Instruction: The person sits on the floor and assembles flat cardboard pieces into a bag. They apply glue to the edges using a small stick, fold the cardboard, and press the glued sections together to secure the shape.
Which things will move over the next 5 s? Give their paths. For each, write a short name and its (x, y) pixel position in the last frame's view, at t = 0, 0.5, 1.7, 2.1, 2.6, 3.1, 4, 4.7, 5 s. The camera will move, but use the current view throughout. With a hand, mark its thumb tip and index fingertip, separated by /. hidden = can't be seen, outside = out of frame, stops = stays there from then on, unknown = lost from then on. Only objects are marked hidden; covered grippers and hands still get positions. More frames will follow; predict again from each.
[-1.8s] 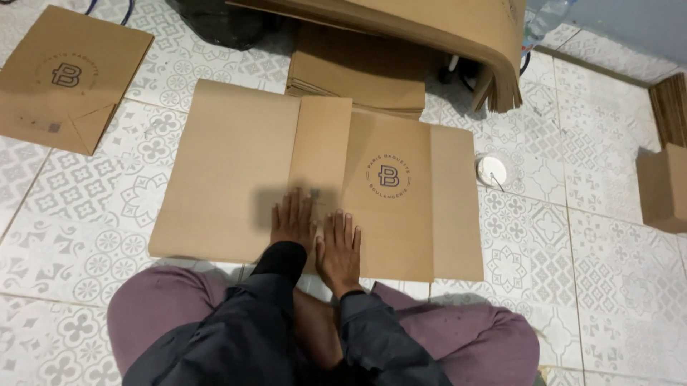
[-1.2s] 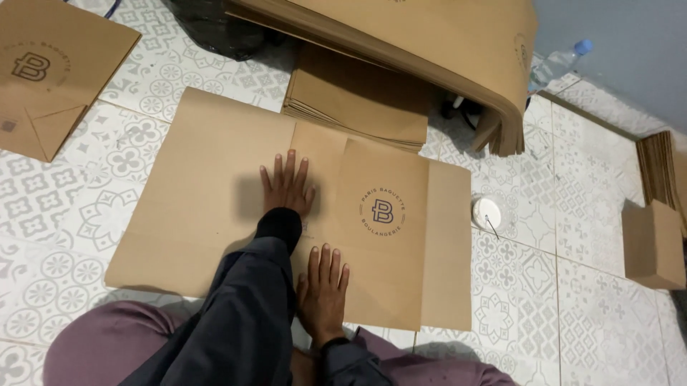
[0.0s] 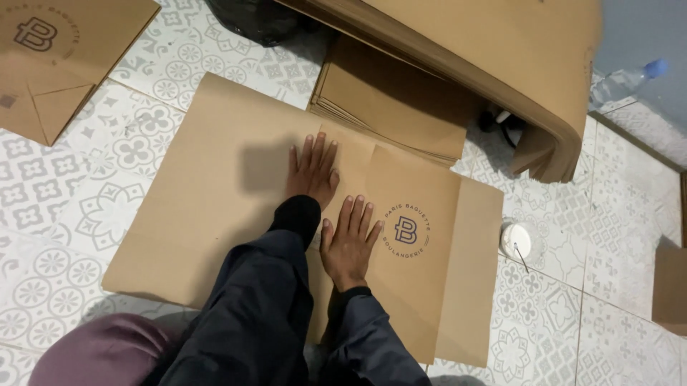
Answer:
left hand: (337, 170)/(334, 144) (341, 158)/(336, 134) (345, 241)/(324, 203) (349, 263)/(339, 224) (352, 263)/(336, 224) (342, 236)/(338, 209) (367, 158)/(371, 141) stops
right hand: (325, 222)/(349, 199) (330, 209)/(351, 185) (346, 167)/(364, 146) (365, 168)/(389, 143) (359, 171)/(376, 147) (358, 167)/(373, 152) (366, 173)/(373, 152) (363, 177)/(379, 153) (365, 178)/(375, 169)

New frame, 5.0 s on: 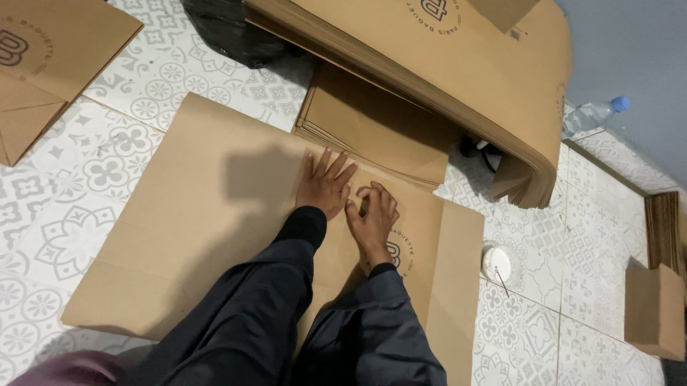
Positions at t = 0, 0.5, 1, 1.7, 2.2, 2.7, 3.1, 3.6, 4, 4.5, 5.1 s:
left hand: (350, 184)/(355, 167) (349, 183)/(354, 168) (350, 184)/(355, 167) (351, 186)/(356, 169) (352, 186)/(357, 170) (352, 188)/(357, 171) (353, 187)/(358, 170) (353, 187)/(359, 170) (354, 186)/(359, 169) (352, 194)/(358, 171) (346, 225)/(358, 204)
right hand: (349, 204)/(359, 195) (343, 231)/(346, 219) (347, 205)/(359, 180) (355, 209)/(371, 182) (353, 213)/(362, 187) (356, 205)/(370, 182) (364, 206)/(368, 186) (348, 255)/(358, 228) (329, 255)/(343, 230) (318, 307)/(326, 276) (312, 306)/(327, 275)

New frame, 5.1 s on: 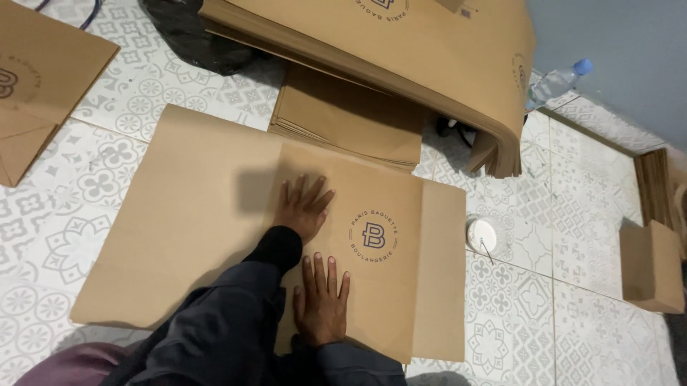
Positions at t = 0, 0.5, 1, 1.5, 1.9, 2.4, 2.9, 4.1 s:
folded brown paper bag with logo: (341, 249) (339, 246) (342, 254) (340, 261) (340, 259) (339, 261) (341, 263) (336, 260)
left hand: (325, 212)/(333, 191) (336, 184)/(331, 156) (297, 278)/(300, 252) (302, 302)/(305, 273) (309, 307)/(308, 274) (302, 302)/(306, 275) (305, 299)/(311, 270) (308, 270)/(310, 243)
right hand: (297, 289)/(307, 258) (300, 289)/(306, 257) (299, 290)/(306, 263) (309, 293)/(324, 257) (328, 246)/(334, 204) (316, 312)/(310, 279) outside/(298, 352) (297, 372)/(305, 335)

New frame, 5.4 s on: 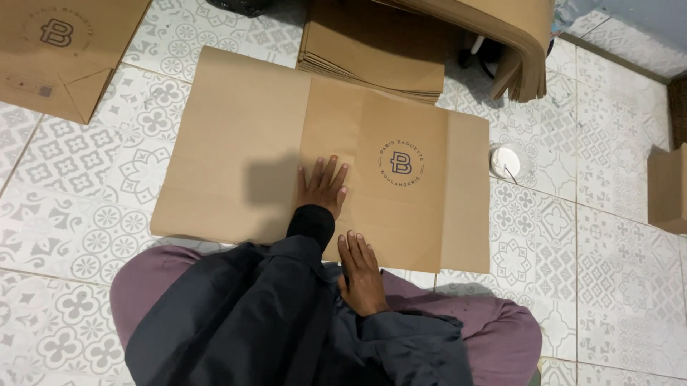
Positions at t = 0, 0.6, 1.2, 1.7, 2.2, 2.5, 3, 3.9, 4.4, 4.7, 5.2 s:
folded brown paper bag with logo: (370, 174) (374, 172) (378, 168) (379, 168) (380, 158) (381, 157) (391, 170) (390, 190) (389, 186) (386, 184) (381, 198)
left hand: (346, 187)/(346, 166) (346, 185)/(347, 161) (358, 172)/(357, 147) (368, 158)/(359, 129) (371, 125)/(368, 98) (372, 121)/(369, 94) (357, 193)/(356, 168) (358, 218)/(365, 198) (361, 224)/(368, 200) (368, 231)/(369, 202) (364, 250)/(362, 225)
right hand: (342, 273)/(340, 237) (344, 270)/(342, 237) (345, 269)/(344, 235) (352, 262)/(344, 236) (345, 257)/(345, 232) (348, 256)/(346, 233) (340, 267)/(346, 232) (345, 281)/(335, 256) (437, 256)/(437, 246) (435, 259)/(447, 254) (444, 265)/(449, 258)

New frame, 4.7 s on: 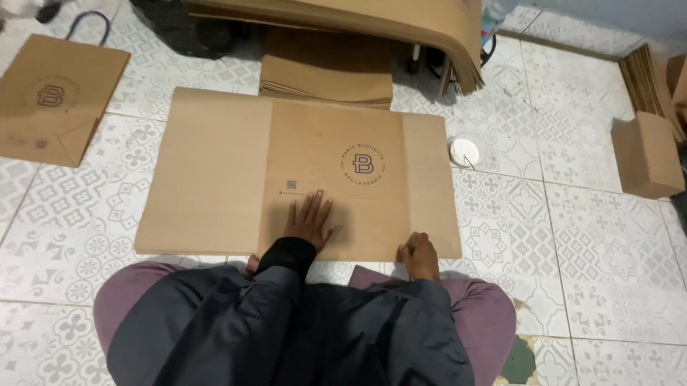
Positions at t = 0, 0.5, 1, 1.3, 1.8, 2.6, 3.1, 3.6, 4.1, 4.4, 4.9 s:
folded brown paper bag with logo: (336, 178) (333, 188) (337, 192) (345, 182) (330, 146) (318, 61) (319, 59) (327, 55) stops
brown paper sheet with logo: (238, 174) (238, 174) (238, 174) (238, 174) (238, 174) (238, 174) (238, 174) (238, 174) (238, 174) (293, 175) (308, 177)
left hand: (334, 226)/(332, 200) (334, 245)/(330, 223) (272, 233)/(253, 217) (280, 236)/(282, 209) (264, 206)/(261, 181) (263, 61)/(245, 54) (269, 63)/(251, 55) (302, 206)/(293, 184) (314, 254)/(314, 225) (314, 255)/(315, 226) (348, 205)/(347, 193)
right hand: (403, 246)/(415, 241) (409, 248)/(414, 242) (419, 244)/(417, 237) (425, 239)/(426, 229) (408, 210)/(412, 200) (376, 100)/(387, 83) (382, 90)/(393, 75) (426, 211)/(422, 214) (448, 229)/(452, 222) (453, 220)/(452, 213) (380, 216)/(378, 203)

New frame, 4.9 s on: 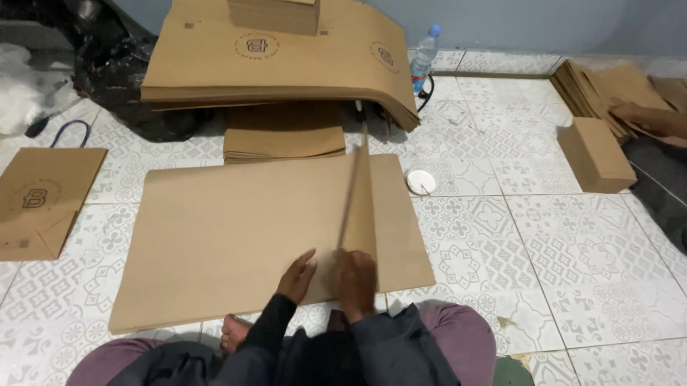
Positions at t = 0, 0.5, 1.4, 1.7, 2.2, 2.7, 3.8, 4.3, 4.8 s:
brown paper sheet with logo: (284, 236) (283, 223) (274, 238) (277, 237) (280, 235) (285, 235) (322, 241) stops
left hand: (315, 260)/(314, 248) (255, 243)/(250, 229) (232, 255)/(220, 239) (235, 256)/(223, 238) (258, 240)/(247, 223) (260, 243)/(248, 226) (309, 220)/(299, 192) (306, 216)/(296, 193) (302, 210)/(293, 191)
right hand: (343, 265)/(339, 253) (320, 234)/(323, 217) (289, 217)/(298, 194) (291, 217)/(301, 195) (294, 218)/(306, 200) (309, 218)/(313, 204) (333, 252)/(350, 226) (290, 174)/(292, 159) (287, 176)/(289, 164)

